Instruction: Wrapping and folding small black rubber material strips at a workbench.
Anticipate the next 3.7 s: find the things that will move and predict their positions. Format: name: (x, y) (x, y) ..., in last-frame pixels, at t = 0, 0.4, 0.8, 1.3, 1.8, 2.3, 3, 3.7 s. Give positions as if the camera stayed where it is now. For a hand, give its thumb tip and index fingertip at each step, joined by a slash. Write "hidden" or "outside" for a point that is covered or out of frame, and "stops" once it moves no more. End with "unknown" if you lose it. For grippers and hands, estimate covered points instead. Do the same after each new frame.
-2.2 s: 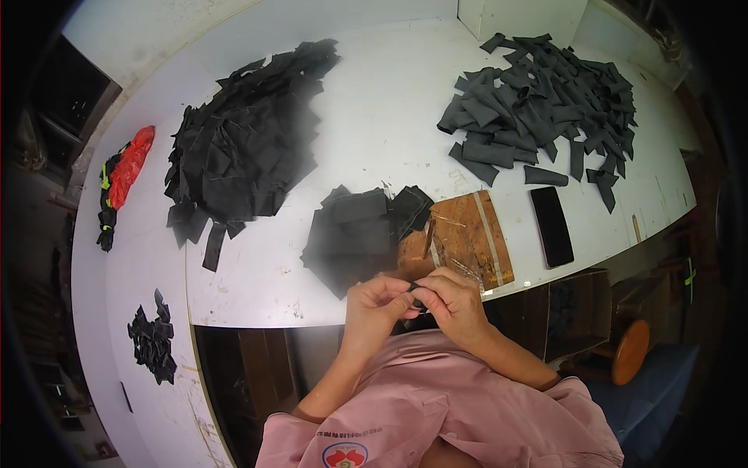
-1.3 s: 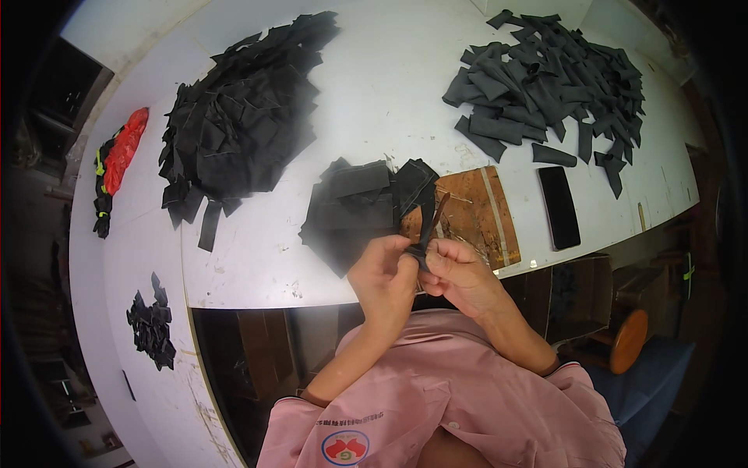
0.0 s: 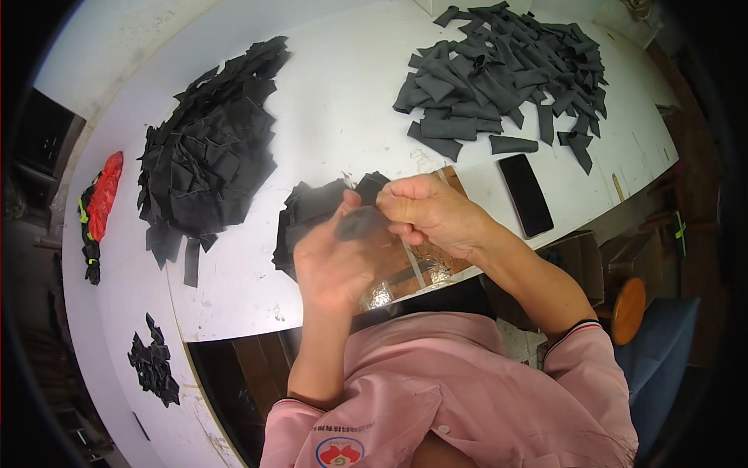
small black rubber sleeve: (361, 223) (399, 220) (357, 219) (378, 225) (373, 223) (386, 218) (366, 229) (375, 225)
left hand: (334, 212)/(350, 187) (374, 223)/(372, 187) (341, 219)/(356, 175) (367, 224)/(360, 200) (379, 231)/(373, 216) (407, 231)/(400, 221) (335, 223)/(341, 211) (354, 225)/(357, 218)
right hand: (375, 194)/(383, 217) (380, 188)/(387, 209) (369, 195)/(380, 216) (384, 206)/(389, 221) (383, 241)/(398, 227) (385, 242)/(395, 233) (380, 247)/(404, 237) (379, 244)/(407, 237)

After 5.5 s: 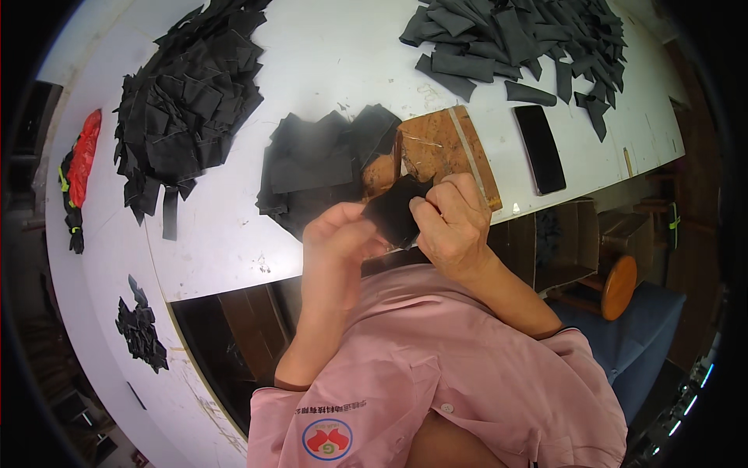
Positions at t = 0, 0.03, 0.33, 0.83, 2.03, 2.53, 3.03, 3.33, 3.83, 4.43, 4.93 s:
small black rubber sleeve: (397, 211) (397, 211) (370, 210) (378, 192) (393, 215) (367, 157) (382, 178) (397, 166) (372, 152) (384, 158) (397, 164)
left hand: (365, 217)/(371, 211) (365, 217)/(372, 211) (372, 217)/(370, 213) (361, 210)/(349, 194) (381, 206)/(367, 195) (335, 149)/(366, 112) (366, 173)/(372, 146) (374, 161)/(373, 145) (386, 155)/(380, 135) (410, 155)/(397, 140) (397, 158)/(388, 139)
right hand: (422, 216)/(429, 215) (422, 216)/(428, 214) (390, 244)/(396, 215) (395, 202)/(393, 192) (409, 196)/(414, 199) (391, 139)/(403, 165) (385, 150)/(391, 169) (401, 154)/(406, 152) (392, 183)/(409, 172) (403, 177)/(404, 166) (389, 178)/(402, 172)

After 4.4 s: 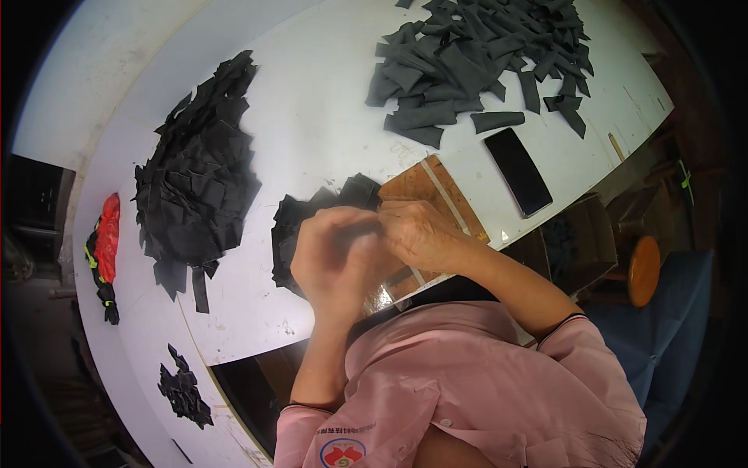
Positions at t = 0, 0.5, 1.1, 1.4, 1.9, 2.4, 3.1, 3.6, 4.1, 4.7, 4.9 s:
small black rubber sleeve: (356, 234) (365, 239) (342, 247) (351, 243) (352, 240) (350, 242) hidden hidden hidden hidden hidden
small black rubber sleeve: hidden hidden hidden hidden hidden hidden hidden (297, 252) (258, 265) (410, 260) (408, 258)
left hand: (369, 233)/(357, 222) (352, 244)/(344, 229) (311, 254)/(305, 234) (331, 249)/(328, 237) (331, 244)/(327, 233) (323, 256)/(313, 243) (311, 371)/(324, 369) (274, 253)/(266, 253) (257, 282)/(253, 284) (377, 273)/(372, 269) (380, 271)/(384, 272)
right hand: (381, 242)/(381, 232) (368, 247)/(380, 237) (367, 251)/(386, 244) (367, 253)/(385, 243) (369, 251)/(389, 240) (372, 255)/(389, 240) (404, 251)/(410, 244) (413, 271)/(418, 264) (394, 300)/(394, 288) (404, 260)/(413, 254) (426, 262)/(426, 255)

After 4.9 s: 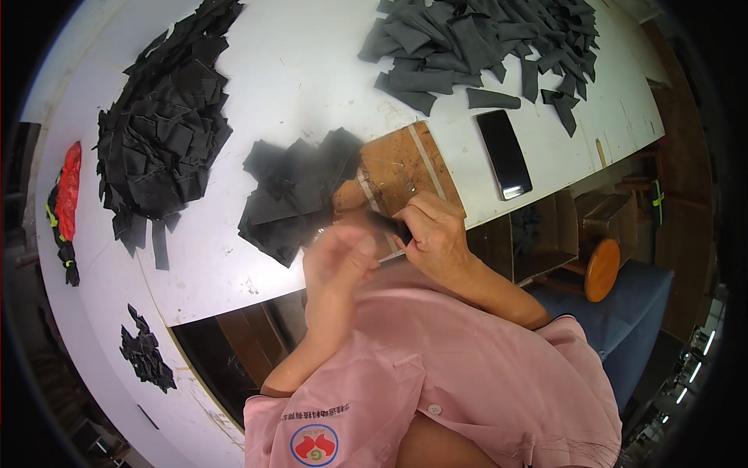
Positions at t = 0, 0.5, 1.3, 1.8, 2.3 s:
small black rubber sleeve: (390, 227) (368, 220) (372, 226) (365, 220) (355, 238)
left hand: (363, 239)/(366, 240) (367, 238)/(366, 239) (371, 235)/(360, 224) (352, 229)/(342, 218) (342, 236)/(340, 221)
right hand: (406, 232)/(409, 225) (390, 263)/(393, 233) (390, 230)/(384, 218) (378, 224)/(373, 213) (366, 229)/(365, 237)

